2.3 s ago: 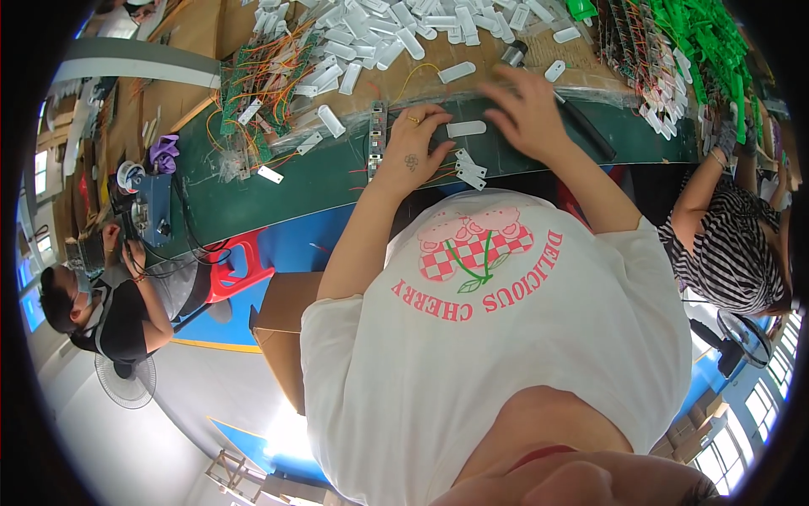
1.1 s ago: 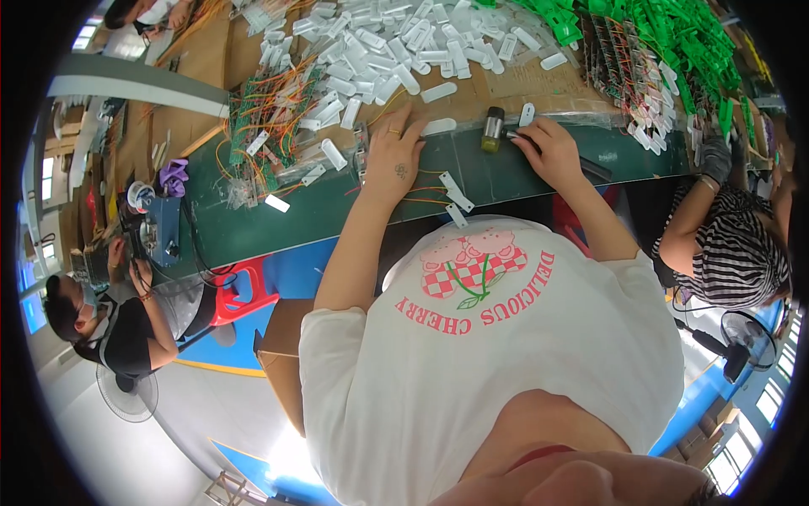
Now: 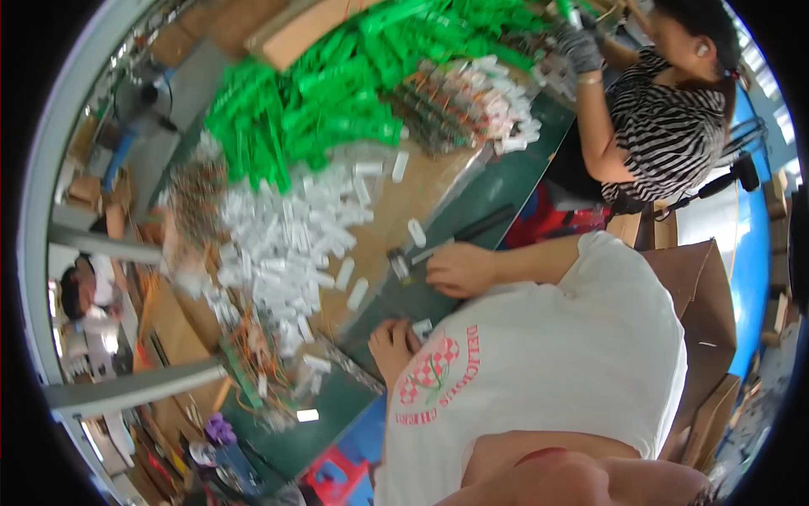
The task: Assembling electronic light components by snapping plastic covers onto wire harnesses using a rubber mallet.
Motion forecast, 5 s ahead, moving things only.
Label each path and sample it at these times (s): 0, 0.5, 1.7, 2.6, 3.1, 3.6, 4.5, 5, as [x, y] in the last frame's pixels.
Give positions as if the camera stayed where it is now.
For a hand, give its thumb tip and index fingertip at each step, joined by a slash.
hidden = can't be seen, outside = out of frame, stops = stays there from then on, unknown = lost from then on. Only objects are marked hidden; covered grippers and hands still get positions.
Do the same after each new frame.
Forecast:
long green plastic housing: hidden hidden hidden [327, 147] [289, 225] [319, 205] stops
left hand: [410, 333]/[407, 319] [418, 328]/[415, 317] [400, 336]/[389, 328] [408, 325]/[398, 318] [411, 326]/[401, 318] stops
right hand: [442, 289]/[434, 282] [453, 279]/[441, 272] [416, 221]/[408, 212] [326, 165]/[336, 126] [318, 209]/[317, 195] [347, 171]/[348, 160] [273, 202]/[239, 188] [279, 151]/[255, 156]

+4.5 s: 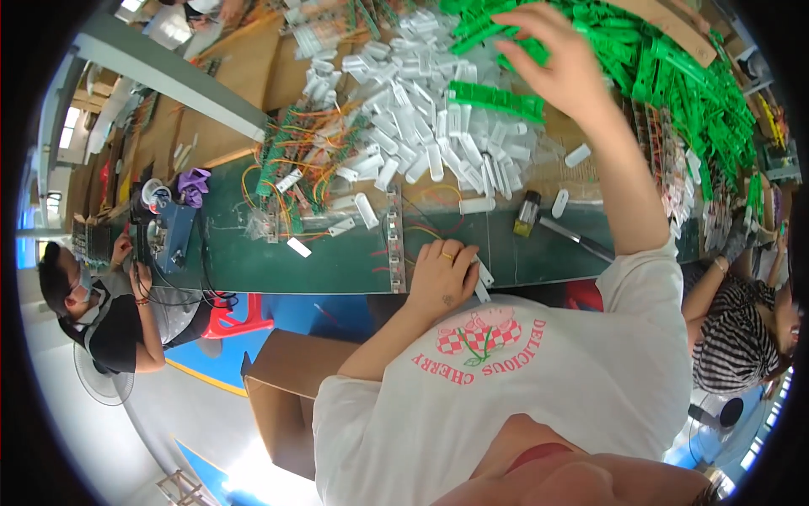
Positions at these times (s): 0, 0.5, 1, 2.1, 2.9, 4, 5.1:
translucent white plastic cover: [477, 205] [477, 205] [477, 205] [487, 222] [484, 214] stops
translucent white plastic cover: hidden hidden hidden hidden [495, 153] [477, 224] [469, 225]
left hand: [475, 266]/[477, 250] [474, 265]/[475, 250] [472, 262]/[474, 247] [459, 254]/[455, 246] [459, 237]/[458, 231] [446, 225]/[450, 220] [450, 235]/[451, 230]
right hand: [513, 57]/[502, 17] [499, 34]/[477, 17] [518, 84]/[516, 62] [491, 220]/[493, 205] [489, 172]/[487, 144] [490, 234]/[476, 226] [483, 236]/[469, 227]

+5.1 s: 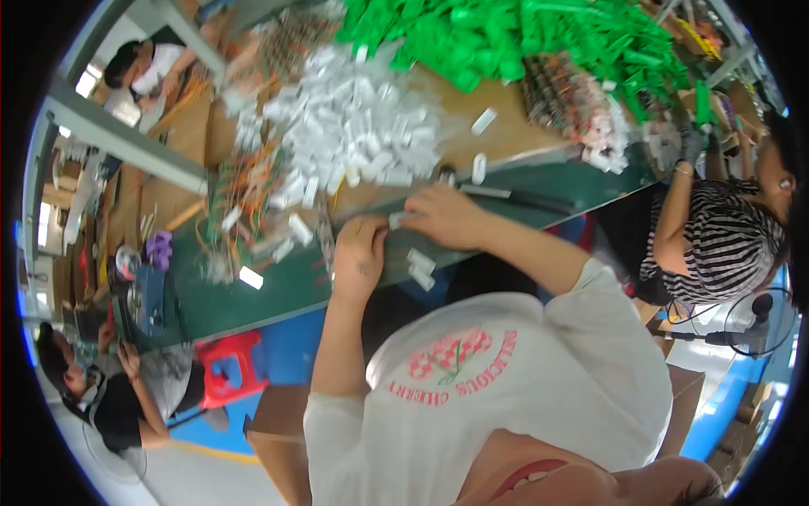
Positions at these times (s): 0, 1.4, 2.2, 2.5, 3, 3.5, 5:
left hand: [384, 235]/[382, 228] [403, 238]/[399, 215] [404, 239]/[398, 214] [403, 240]/[397, 215] [403, 240]/[398, 215] [403, 241]/[398, 215] [396, 244]/[391, 219]
right hand: [419, 227]/[403, 223] [455, 142]/[449, 136] [419, 229]/[409, 222] [420, 228]/[412, 222] [420, 229]/[413, 220] [422, 231]/[408, 223] [482, 205]/[488, 190]

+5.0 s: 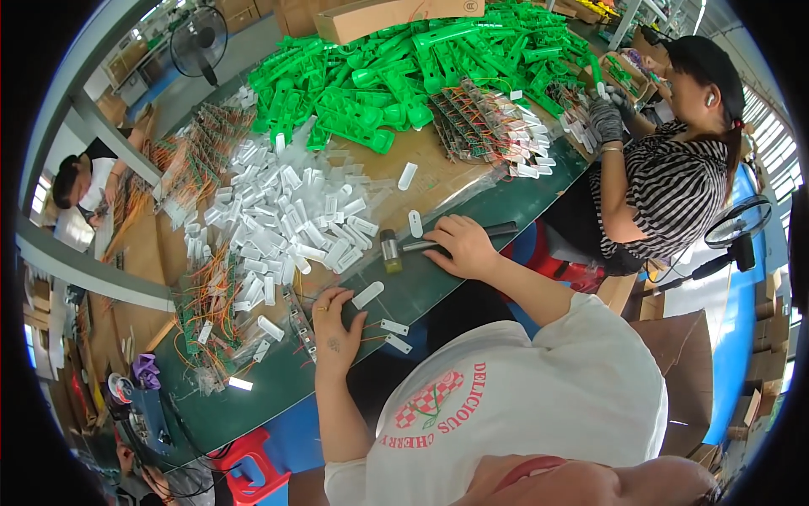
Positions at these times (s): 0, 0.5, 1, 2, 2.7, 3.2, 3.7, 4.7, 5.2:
rubber mallet: [427, 243] [427, 243] [427, 243] [427, 243] [427, 243] [423, 243] [413, 275] [430, 233] [434, 229]
translucent white plastic cover: [368, 295] [367, 297] [368, 296] [367, 298] [366, 294] [369, 289] [373, 293] [351, 277] [350, 276]
left hand: [361, 317]/[349, 296] [361, 319]/[349, 297] [361, 320]/[349, 297] [360, 322]/[348, 299] [361, 314]/[349, 293] [363, 310]/[351, 290] [370, 312]/[356, 290] [353, 306]/[354, 293] [365, 324]/[362, 316]
right hand: [427, 256]/[429, 240] [428, 255]/[429, 242] [428, 255]/[430, 243] [426, 257]/[427, 246] [425, 252]/[427, 242] [434, 247]/[435, 237] [428, 274]/[427, 267] [434, 231]/[433, 221] [356, 252]/[353, 246]

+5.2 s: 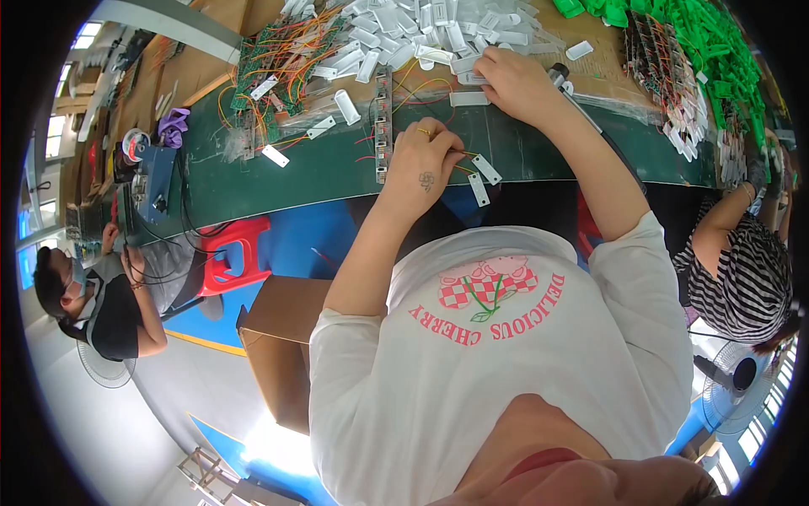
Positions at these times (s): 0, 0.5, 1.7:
translucent white plastic cover: [474, 77] [503, 119] [482, 147]
left hand: [455, 156]/[457, 146] [448, 133]/[442, 131] [457, 156]/[460, 137]
right hand: [484, 84]/[485, 76] [500, 129]/[490, 101] [490, 159]/[479, 149]

